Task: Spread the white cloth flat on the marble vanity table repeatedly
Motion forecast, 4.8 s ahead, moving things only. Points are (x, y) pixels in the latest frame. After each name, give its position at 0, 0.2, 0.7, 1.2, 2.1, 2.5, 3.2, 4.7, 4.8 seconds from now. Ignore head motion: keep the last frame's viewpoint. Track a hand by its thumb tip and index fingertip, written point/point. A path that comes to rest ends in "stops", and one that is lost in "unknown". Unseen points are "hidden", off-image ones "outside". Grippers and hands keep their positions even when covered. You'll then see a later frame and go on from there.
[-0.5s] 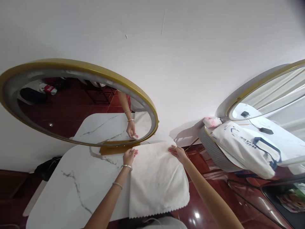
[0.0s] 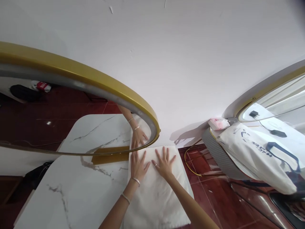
white cloth with scalloped edges: (156, 188) (153, 172) (157, 177) (160, 161) (160, 167) (159, 165) (153, 190) (134, 194) (131, 195)
right hand: (154, 159)/(156, 149) (152, 147)/(154, 139) unknown

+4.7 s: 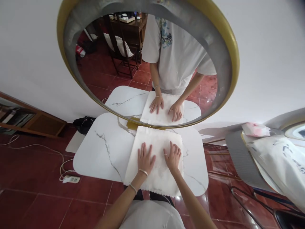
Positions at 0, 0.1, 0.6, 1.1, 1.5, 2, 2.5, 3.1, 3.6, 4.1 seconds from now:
white cloth with scalloped edges: (156, 159) (154, 159) (128, 157) (134, 156) (111, 151) (113, 140) (115, 136) (111, 137) (111, 133) (106, 152)
left hand: (153, 153)/(151, 143) (151, 157)/(149, 146) (125, 156)/(123, 146) (130, 154)/(128, 143) (109, 148)/(109, 139) (113, 127)/(113, 118) (113, 126)/(113, 118) (107, 134)/(109, 125) (105, 136)/(106, 128) (98, 162)/(97, 150)
right hand: (165, 149)/(171, 141) (162, 144)/(168, 135) (135, 141)/(136, 131) (142, 142)/(144, 135) (121, 137)/(122, 130) (117, 130)/(123, 123) (118, 124)/(122, 119) (113, 135)/(117, 126) (113, 135)/(114, 130) (100, 170)/(103, 156)

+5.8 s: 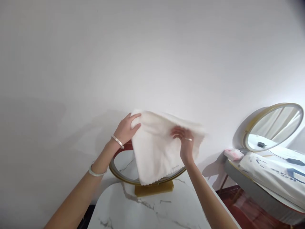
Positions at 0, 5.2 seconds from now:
left hand: (141, 124)/(143, 117) (165, 159)/(159, 154)

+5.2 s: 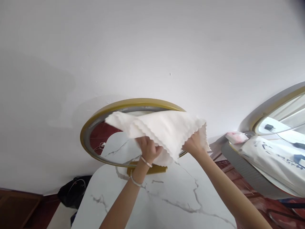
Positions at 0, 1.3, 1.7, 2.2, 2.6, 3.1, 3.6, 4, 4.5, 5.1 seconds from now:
white cloth with scalloped edges: (162, 130) (170, 204) (169, 221) (166, 221) (167, 227) (165, 225) outside outside outside outside
left hand: (159, 146)/(153, 140) (153, 208)/(140, 199) outside/(157, 227) outside outside outside outside outside (154, 228)/(148, 223) outside

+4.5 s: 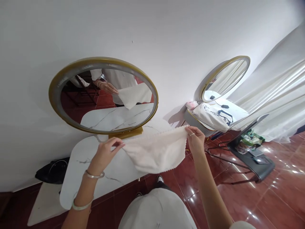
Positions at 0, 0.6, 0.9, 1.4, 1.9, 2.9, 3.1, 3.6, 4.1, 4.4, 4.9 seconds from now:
white cloth with scalloped edges: (156, 150) (178, 170) (171, 155) (162, 142) (158, 137) (158, 134) (161, 143) (156, 130) (162, 146) (161, 147) (139, 153)
left hand: (125, 145)/(123, 147) (140, 181)/(140, 184) (145, 144)/(145, 146) (147, 135)/(145, 131) (149, 124)/(144, 122) (156, 138)/(153, 131) (157, 154)/(154, 145) (154, 137)/(151, 131) (157, 154)/(155, 146) (152, 137)/(146, 132) (128, 144)/(122, 138)
right hand: (187, 129)/(189, 128) (217, 162)/(215, 153) (184, 131)/(186, 130) (166, 124)/(166, 120) (156, 124)/(155, 119) (162, 129)/(160, 125) (169, 147)/(167, 138) (162, 131)/(161, 125) (168, 154)/(167, 143) (165, 137)/(165, 132) (138, 146)/(137, 138)

